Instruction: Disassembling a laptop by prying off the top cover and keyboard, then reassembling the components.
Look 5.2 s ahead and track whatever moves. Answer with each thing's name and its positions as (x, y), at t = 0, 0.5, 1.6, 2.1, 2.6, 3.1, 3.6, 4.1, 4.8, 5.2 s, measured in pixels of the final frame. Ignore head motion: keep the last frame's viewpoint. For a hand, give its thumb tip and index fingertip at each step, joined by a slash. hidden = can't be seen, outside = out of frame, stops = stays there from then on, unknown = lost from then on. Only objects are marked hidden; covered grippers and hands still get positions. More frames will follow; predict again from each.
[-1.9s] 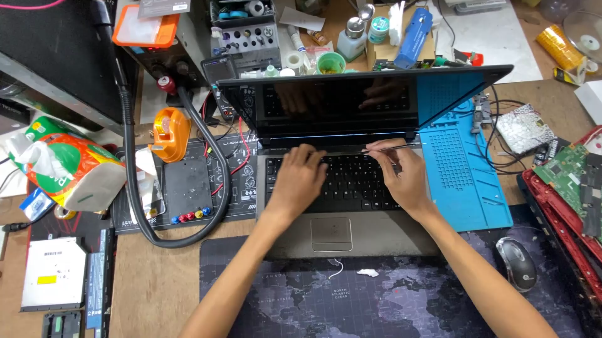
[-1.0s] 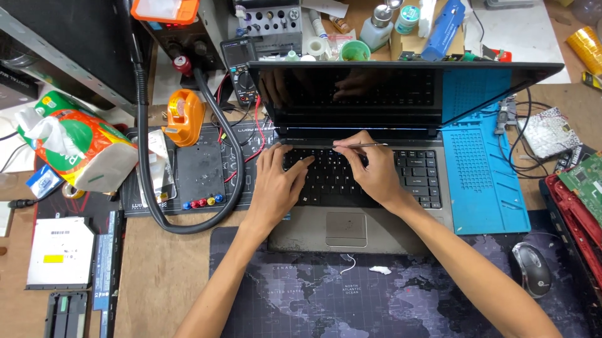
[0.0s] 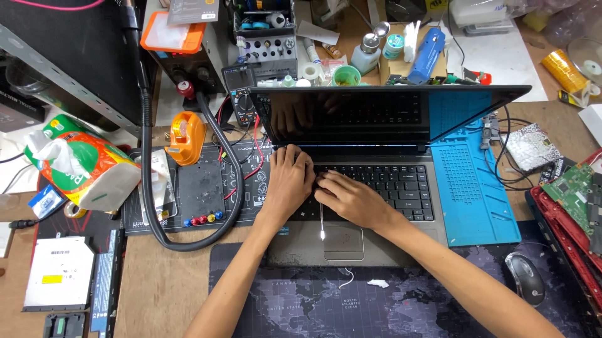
thin metal pry tool: (322, 212) (349, 140) (405, 156) (368, 168) (362, 157) (354, 158) (355, 155) (356, 152) (345, 163) (309, 168)
left hand: (309, 168)/(306, 169) (311, 170)/(307, 170) (316, 174)/(317, 168) (315, 173)/(316, 168) (316, 173)/(316, 166) (328, 170)/(321, 165) (334, 167)/(324, 163) (335, 167)/(325, 167) (265, 165)/(269, 154) (274, 173)/(271, 156)
right hand: (322, 190)/(316, 191) (329, 151)/(330, 152) (392, 156)/(392, 157) (376, 171)/(377, 173) (372, 167)/(374, 175) (367, 166)/(370, 173) (367, 164)/(370, 169) (368, 161)/(371, 167) (360, 166)/(362, 169) (309, 171)/(303, 166)

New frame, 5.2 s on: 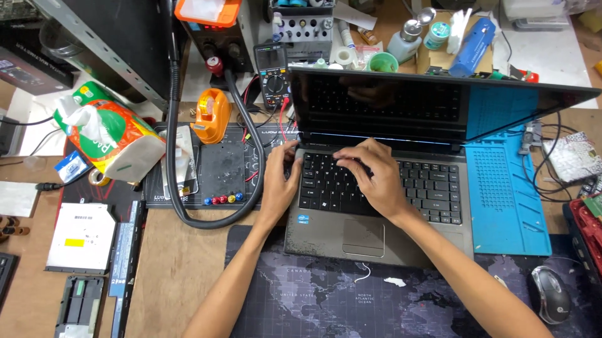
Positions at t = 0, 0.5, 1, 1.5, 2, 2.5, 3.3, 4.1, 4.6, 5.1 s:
thin metal pry tool: (340, 158) (335, 153) (316, 196) (318, 156) (340, 148) (345, 156) (308, 162) (271, 128) (263, 138) (267, 140)
left hand: (300, 160)/(299, 142) (301, 160)/(307, 153) (301, 160)/(305, 155) (299, 161)/(305, 156) (291, 160)/(305, 155) (289, 160)/(306, 154) (290, 158)/(306, 154) (284, 160)/(291, 157) (275, 162)/(267, 144) (274, 155)/(263, 133)
right hand: (340, 161)/(335, 155) (321, 154)/(321, 154) (312, 178)/(310, 180) (316, 152)/(315, 151) (323, 148)/(321, 146) (324, 161)/(324, 159) (311, 164)/(308, 160) (282, 148)/(284, 142) (279, 152)/(280, 146) (284, 153)/(285, 153)

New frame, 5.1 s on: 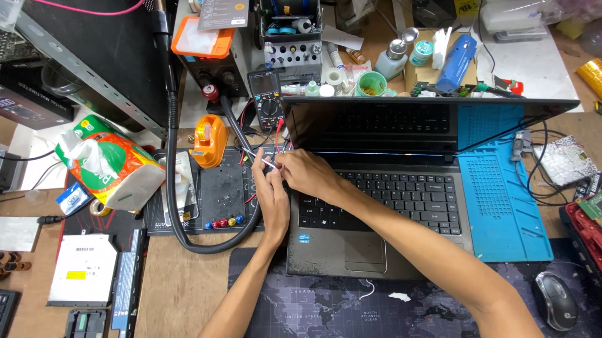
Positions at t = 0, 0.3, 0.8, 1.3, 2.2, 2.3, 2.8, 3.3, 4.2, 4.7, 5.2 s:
thin metal pry tool: (264, 161) (263, 161) (268, 153) (263, 156) (387, 178) (403, 182) (400, 173) (406, 168) (403, 295) (431, 239) (424, 220)
black laptop keyboard with silver back: (379, 202) (379, 202) (379, 202) (379, 202) (383, 204) (384, 205) (384, 205) (384, 198) (388, 248) (388, 252) (384, 254)
left hand: (272, 175)/(260, 154) (272, 172)/(265, 152) (264, 173)/(246, 151) (274, 172)/(282, 158) (309, 183)/(310, 168) (312, 188)/(312, 170) (312, 194)/(311, 163) (309, 182)/(309, 170) (367, 224)/(371, 203) (380, 239)/(382, 223) (376, 241)/(381, 228)
right hand: (282, 173)/(282, 173) (281, 171)/(281, 172) (287, 167)/(284, 168) (282, 170)/(277, 168) (408, 187)/(401, 184) (415, 186)/(409, 178) (406, 182)/(408, 174) (409, 178)/(415, 171) (409, 281)/(419, 281) (421, 237)/(407, 234) (411, 221)/(412, 218)

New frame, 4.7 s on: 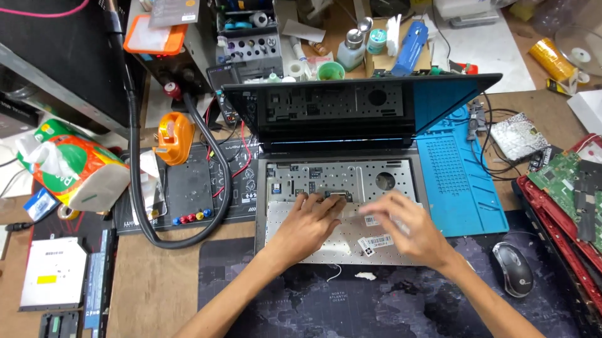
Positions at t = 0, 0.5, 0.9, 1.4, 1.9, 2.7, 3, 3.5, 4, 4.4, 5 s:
thin metal pry tool: (384, 217) (377, 199) (362, 239) (358, 242) (356, 245) (349, 221) (356, 212) (353, 209) (305, 204) (236, 210) (218, 195)
black laptop keyboard with silver back: (346, 233) (343, 236) (345, 235) (344, 236) (344, 236) (344, 237) (345, 237) (344, 237) (288, 229) (223, 226) (191, 216)
left hand: (339, 221)/(342, 206) (337, 224)/(341, 212) (336, 223)/(340, 212) (335, 223)/(342, 212) (336, 222)/(343, 211) (348, 242)/(350, 198) (358, 277)/(353, 206) (355, 276)/(355, 213) (315, 263)/(311, 204) (254, 251)/(228, 203) (220, 214)/(182, 200)
right hand: (375, 216)/(362, 214) (367, 201)/(366, 199) (356, 230)/(351, 232) (358, 232)/(348, 236) (355, 237)/(353, 239) (371, 221)/(358, 217) (368, 215)/(370, 214) (365, 219)/(367, 212) (316, 212)/(321, 206) (250, 216)/(248, 204) (239, 201)/(231, 192)

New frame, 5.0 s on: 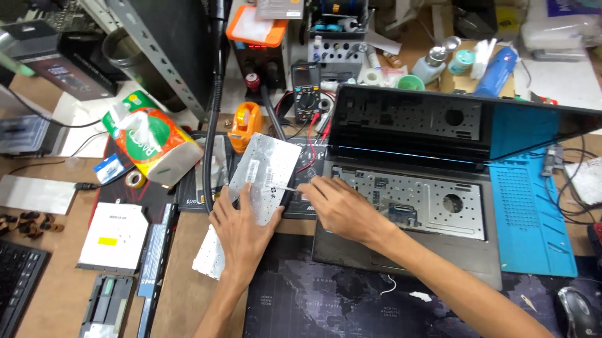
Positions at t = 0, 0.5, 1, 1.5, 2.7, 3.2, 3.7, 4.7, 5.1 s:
thin metal pry tool: (290, 189) (453, 141) (454, 131) (443, 221) (416, 119) (402, 114) (380, 72) (340, 45) hidden
dark gray Acer laptop: (408, 166) (408, 166) (408, 170) (403, 193) (400, 196) (400, 205) (400, 212) (406, 213) (406, 212)
left hand: (281, 208)/(248, 187) (319, 198)/(295, 174) (335, 196)/(333, 180) (318, 166)/(323, 150) (335, 113)/(356, 125) (330, 111)/(353, 126) (332, 108)/(356, 123) (343, 114)/(355, 133) (342, 113)/(356, 132)
right hand: (310, 198)/(302, 189) (458, 137)/(465, 101) (468, 129)/(476, 102) (441, 222)/(461, 188) (413, 136)/(418, 113) (411, 110)/(417, 102) (397, 67)/(397, 64) (342, 44)/(344, 46) (344, 41)/(342, 45)

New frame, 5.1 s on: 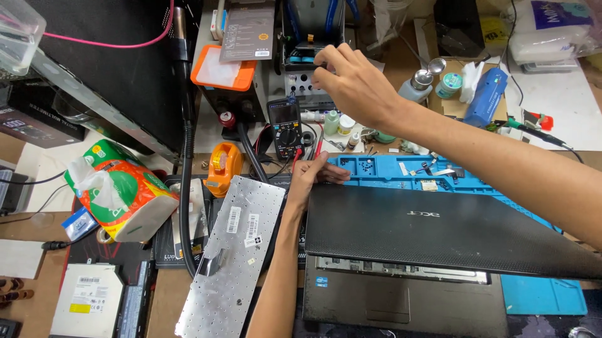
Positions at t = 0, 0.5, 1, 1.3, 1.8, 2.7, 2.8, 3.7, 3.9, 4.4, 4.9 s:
dark gray Acer laptop: (404, 248) (404, 246) (408, 250) (412, 239) (416, 237) (412, 209) (412, 209) stops
left hand: (329, 153)/(345, 171) (330, 154)/(346, 172) (321, 162)/(339, 182) (304, 181)/(309, 162) (407, 299)/(403, 278) (411, 300)/(405, 276) (406, 292)/(402, 275) (461, 266)/(448, 250) (460, 265)/(446, 249) stops
right hand: (325, 77)/(323, 82) (315, 114)/(310, 87) (432, 323)/(405, 256) (488, 285)/(481, 255) (479, 261)/(488, 251) (489, 144)/(497, 135) (500, 152)/(505, 136) (493, 234)/(488, 232) (492, 235)/(490, 238) (496, 235)/(490, 240) (494, 237)/(485, 241)

